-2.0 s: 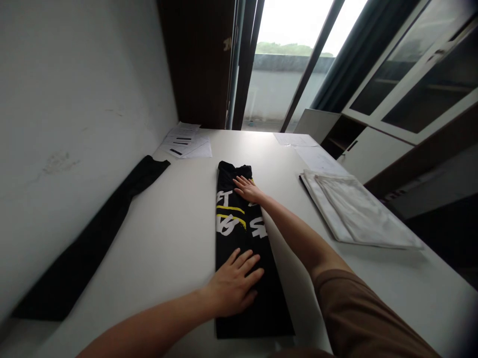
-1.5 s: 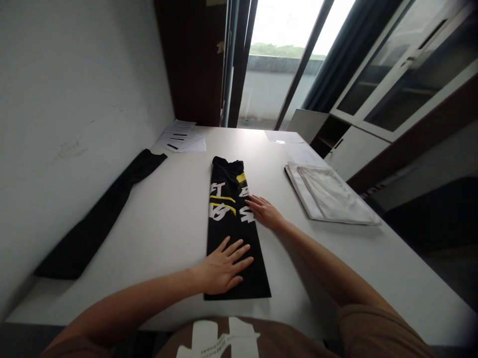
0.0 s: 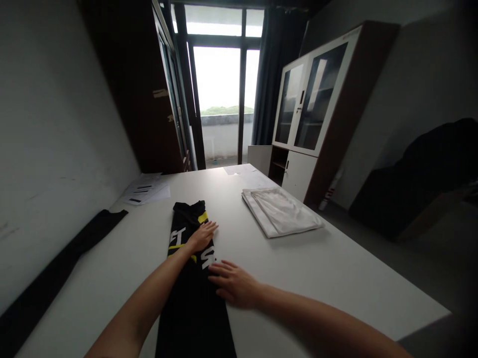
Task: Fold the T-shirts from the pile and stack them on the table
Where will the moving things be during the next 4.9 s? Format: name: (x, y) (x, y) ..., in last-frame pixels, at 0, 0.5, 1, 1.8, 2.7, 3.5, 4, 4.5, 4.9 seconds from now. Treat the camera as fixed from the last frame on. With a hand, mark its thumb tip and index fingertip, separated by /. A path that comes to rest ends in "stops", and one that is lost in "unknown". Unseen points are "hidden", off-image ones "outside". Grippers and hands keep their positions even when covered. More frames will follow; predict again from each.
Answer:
left hand: (213, 235)/(219, 227) (212, 231)/(212, 221) (215, 231)/(220, 220) (184, 240)/(187, 228) (181, 229)/(181, 221) (169, 256)/(174, 243) (182, 263)/(183, 245) stops
right hand: (218, 298)/(208, 283) (214, 317)/(202, 286) (217, 323)/(200, 292) (182, 319)/(169, 302) (171, 347)/(155, 332) (182, 301)/(169, 291) (199, 245)/(197, 230) (200, 251)/(196, 235) (201, 250)/(197, 234)

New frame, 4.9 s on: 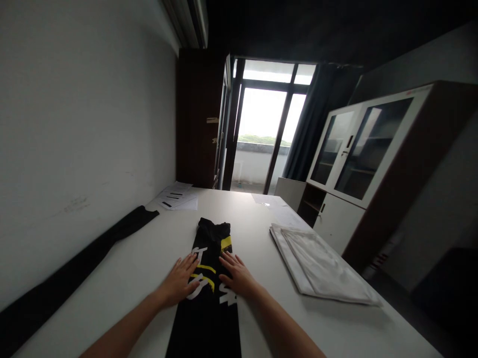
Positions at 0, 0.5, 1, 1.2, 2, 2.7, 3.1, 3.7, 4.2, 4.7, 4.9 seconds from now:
black T-shirt with white and yellow print: (211, 281) (211, 281) (211, 281) (211, 281) (211, 281) (211, 281) (211, 281) (210, 290) (213, 305) (213, 289) (212, 284)
left hand: (199, 281)/(201, 259) (200, 284)/(203, 264) (201, 284)/(202, 265) (201, 284)/(202, 265) (199, 282)/(200, 262) (166, 318)/(195, 300) (166, 350)/(191, 323) (181, 346)/(197, 336) (183, 321)/(185, 352) (203, 237)/(203, 244) (201, 239)/(200, 244)
right hand: (221, 275)/(220, 255) (221, 273)/(220, 256) (213, 278)/(213, 262) (211, 284)/(209, 265) (213, 281)/(215, 259) (239, 332)/(224, 307) (230, 348)/(211, 332) (225, 338)/(217, 350) (240, 318)/(228, 323) (226, 243)/(225, 247) (227, 245)/(226, 246)

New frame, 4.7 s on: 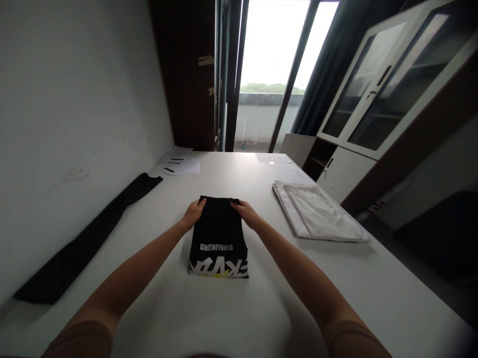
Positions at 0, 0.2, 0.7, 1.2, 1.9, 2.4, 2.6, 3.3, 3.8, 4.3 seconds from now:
left hand: (206, 198)/(208, 204) (206, 200)/(205, 204) (218, 219)/(219, 209) (213, 216)/(208, 206) (200, 250)/(201, 229) (195, 277)/(201, 248) (195, 278)/(201, 248) (217, 247)/(220, 227) (214, 234)/(213, 217) (209, 221)/(207, 210)
right hand: (229, 201)/(228, 205) (231, 204)/(230, 204) (223, 214)/(223, 205) (220, 218)/(223, 206) (214, 233)/(217, 217) (212, 259)/(211, 234) (215, 262)/(216, 234) (222, 241)/(225, 221) (221, 236)/(223, 219) (218, 218)/(218, 208)

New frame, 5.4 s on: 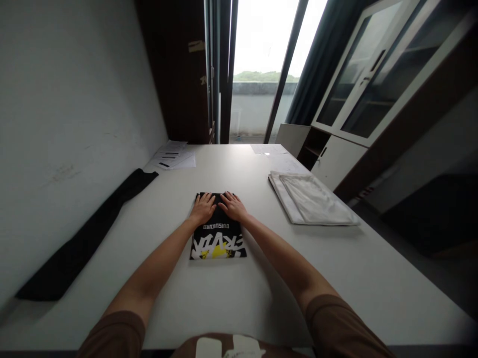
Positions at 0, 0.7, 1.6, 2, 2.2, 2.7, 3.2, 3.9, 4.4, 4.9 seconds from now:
left hand: (215, 206)/(215, 197) (215, 203)/(209, 194) (214, 214)/(209, 200) (216, 225)/(211, 207) (216, 229)/(212, 209) (212, 241)/(211, 216) (211, 251)/(215, 224) (202, 254)/(207, 227) (200, 247)/(203, 222) (207, 252)/(213, 226)
right hand: (219, 205)/(220, 195) (219, 203)/(220, 194) (219, 207)/(221, 196) (219, 217)/(221, 203) (219, 220)/(221, 204) (220, 234)/(221, 214) (220, 249)/(218, 225) (217, 264)/(209, 241) (214, 248)/(204, 236) (218, 226)/(213, 214)

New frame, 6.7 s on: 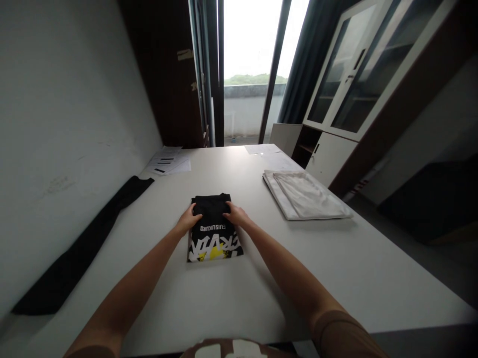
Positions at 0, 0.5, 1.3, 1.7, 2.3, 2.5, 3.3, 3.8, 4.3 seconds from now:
black T-shirt with white and yellow print: (214, 228) (213, 225) (219, 227) (220, 224) (261, 205) (294, 190) (308, 193) stops
left hand: (204, 213)/(197, 203) (205, 216)/(202, 201) (212, 203)/(217, 200) (203, 198)/(215, 194) (201, 201)/(214, 201) (206, 201)/(219, 203) (212, 205)/(222, 208) stops
right hand: (223, 215)/(226, 203) (222, 214)/(217, 207) (215, 215)/(217, 208) (214, 212)/(216, 206) (257, 193)/(254, 194) (287, 181)/(285, 181) (317, 184)/(312, 179) (293, 185)/(293, 179) (287, 189)/(288, 183)

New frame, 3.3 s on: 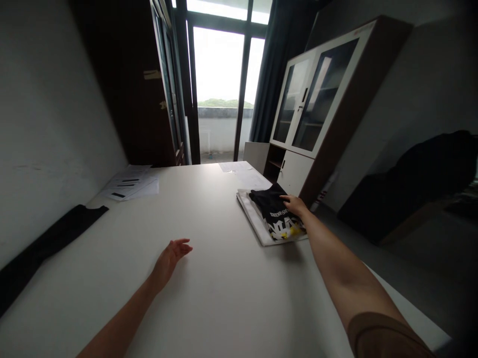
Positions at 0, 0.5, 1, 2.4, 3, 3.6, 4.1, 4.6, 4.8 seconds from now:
plain black T-shirt: (36, 253) (36, 253) (36, 253) outside (139, 267) (156, 259) (195, 287) stops
left hand: (173, 241)/(188, 242) (179, 244)/(189, 245) (176, 244)/(188, 245) (41, 283)/(42, 274) (182, 265)/(182, 255) (142, 258)/(139, 249) (163, 292)/(172, 289) (161, 257)/(167, 253) (158, 255)/(165, 252)
right hand: (286, 203)/(281, 198) (264, 206)/(264, 199) (259, 210)/(259, 203) (202, 233)/(202, 226) (202, 231)/(199, 226) (184, 250)/(180, 241) (195, 231)/(199, 232) (176, 234)/(184, 225) (176, 232)/(182, 227)

